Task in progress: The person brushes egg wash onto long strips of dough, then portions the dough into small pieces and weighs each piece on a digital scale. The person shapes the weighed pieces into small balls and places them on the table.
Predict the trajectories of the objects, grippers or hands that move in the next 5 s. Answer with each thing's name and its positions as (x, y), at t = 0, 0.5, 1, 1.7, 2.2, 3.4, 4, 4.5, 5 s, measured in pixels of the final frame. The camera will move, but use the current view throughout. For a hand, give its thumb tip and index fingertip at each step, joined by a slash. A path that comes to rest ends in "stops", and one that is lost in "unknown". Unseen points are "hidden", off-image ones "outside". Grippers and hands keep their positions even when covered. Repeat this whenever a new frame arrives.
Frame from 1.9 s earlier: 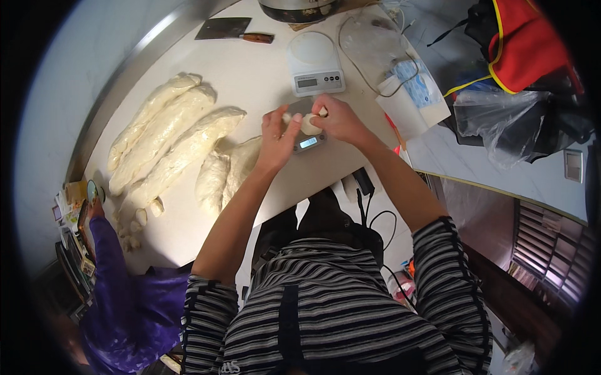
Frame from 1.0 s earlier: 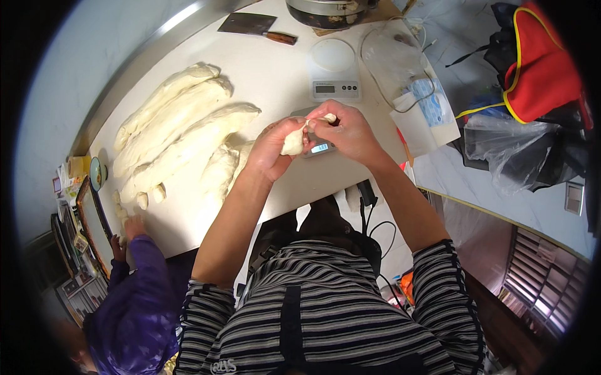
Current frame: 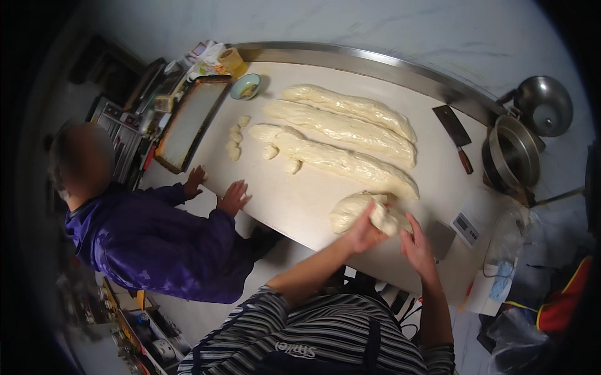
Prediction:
large tapered dough lump: (355, 214) (373, 215) (365, 215) (361, 216) (364, 213) (376, 215) (371, 211) (363, 210) (365, 208)
small dough piece: hidden hidden hidden hidden (406, 230) (431, 226) (436, 223) stops
left hand: (368, 197)/(390, 202) (378, 210)/(373, 188) (380, 232)/(385, 204) (401, 229)/(398, 219) (397, 232)/(393, 229) (373, 232)/(380, 202) (369, 240)/(379, 210) (380, 225)/(377, 213) (386, 228)/(382, 223)
right hand: (405, 234)/(407, 228) (400, 237)/(400, 231) (389, 221)/(388, 215) (403, 207)/(405, 213) (408, 217)/(406, 223) (415, 233)/(447, 220) (371, 225)/(377, 220) (386, 209)/(392, 208) (392, 210)/(394, 213)

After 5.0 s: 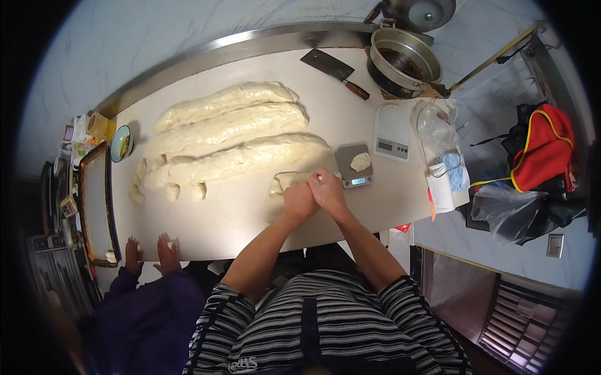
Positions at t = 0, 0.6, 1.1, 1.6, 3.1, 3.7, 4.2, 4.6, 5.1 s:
large tapered dough lump: (286, 188) (303, 193) (296, 191) (286, 192) (303, 191) (292, 190) stops
small dough piece: hidden (371, 181) (344, 147) (178, 217) stops
small dough piece: hidden hidden hidden hidden (357, 161) (354, 167) (354, 167) (354, 167) (312, 174)
oblong dough chunk: hidden hidden hidden hidden (291, 185) (303, 206) (297, 219) (259, 206) (292, 208)
left hand: (317, 194)/(311, 192) (305, 201)/(292, 176) (308, 210)/(300, 194) (306, 197)/(293, 182) (303, 192)/(288, 178) (306, 178)/(313, 185) (308, 194)/(308, 210) (258, 176)/(268, 176) (283, 186)/(290, 179)
right hand: (312, 176)/(315, 177) (364, 164)/(366, 172) (331, 149)/(343, 146) (292, 185)/(297, 185) (360, 157)/(367, 158) (307, 193)/(308, 188) (314, 201)/(314, 197) (354, 179)/(357, 176) (322, 180)/(319, 179)

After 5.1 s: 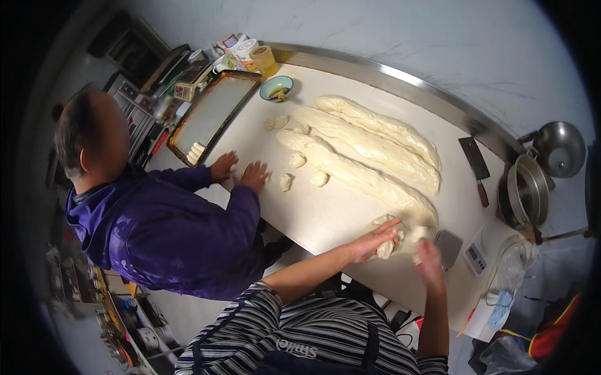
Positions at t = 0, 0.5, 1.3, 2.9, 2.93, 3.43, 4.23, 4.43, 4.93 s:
large tapered dough lump: (394, 234) (394, 234) (387, 234) (369, 230) (370, 231) (370, 230) (363, 226) stops
small dough piece: (419, 234) (308, 144) (325, 134) stops
small dough piece: hidden hidden hidden hidden hidden (418, 253) (451, 249) stops
left hand: (394, 227)/(398, 226) (326, 164)/(334, 167) (357, 219)/(359, 200) (404, 254)/(402, 249) (405, 253)/(402, 249) (409, 253)/(403, 250) (399, 255)/(411, 237) (399, 255)/(402, 243) (403, 247)/(400, 244)
right hand: (420, 244)/(416, 242) (428, 245)/(419, 247) (435, 273)/(434, 271) (415, 238)/(414, 243) (415, 237)/(414, 242) (417, 243)/(415, 248) (404, 248)/(401, 244) (407, 251)/(408, 243) (407, 237)/(409, 238)

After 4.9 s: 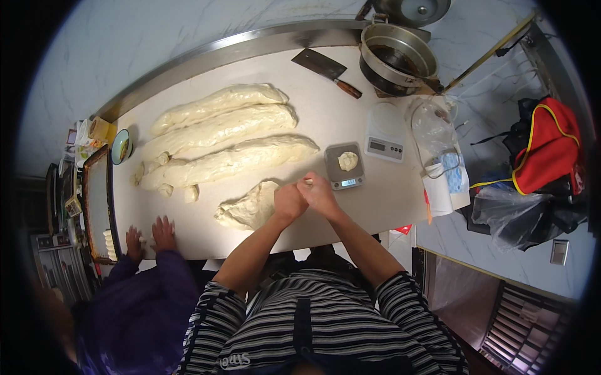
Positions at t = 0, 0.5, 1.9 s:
small dough piece: (307, 185) (326, 187) (357, 163)
left hand: (305, 192)/(301, 190) (304, 189)/(296, 180) (308, 208)/(299, 185)
right hand: (298, 182)/(303, 181) (321, 188)/(324, 191) (296, 193)/(295, 187)

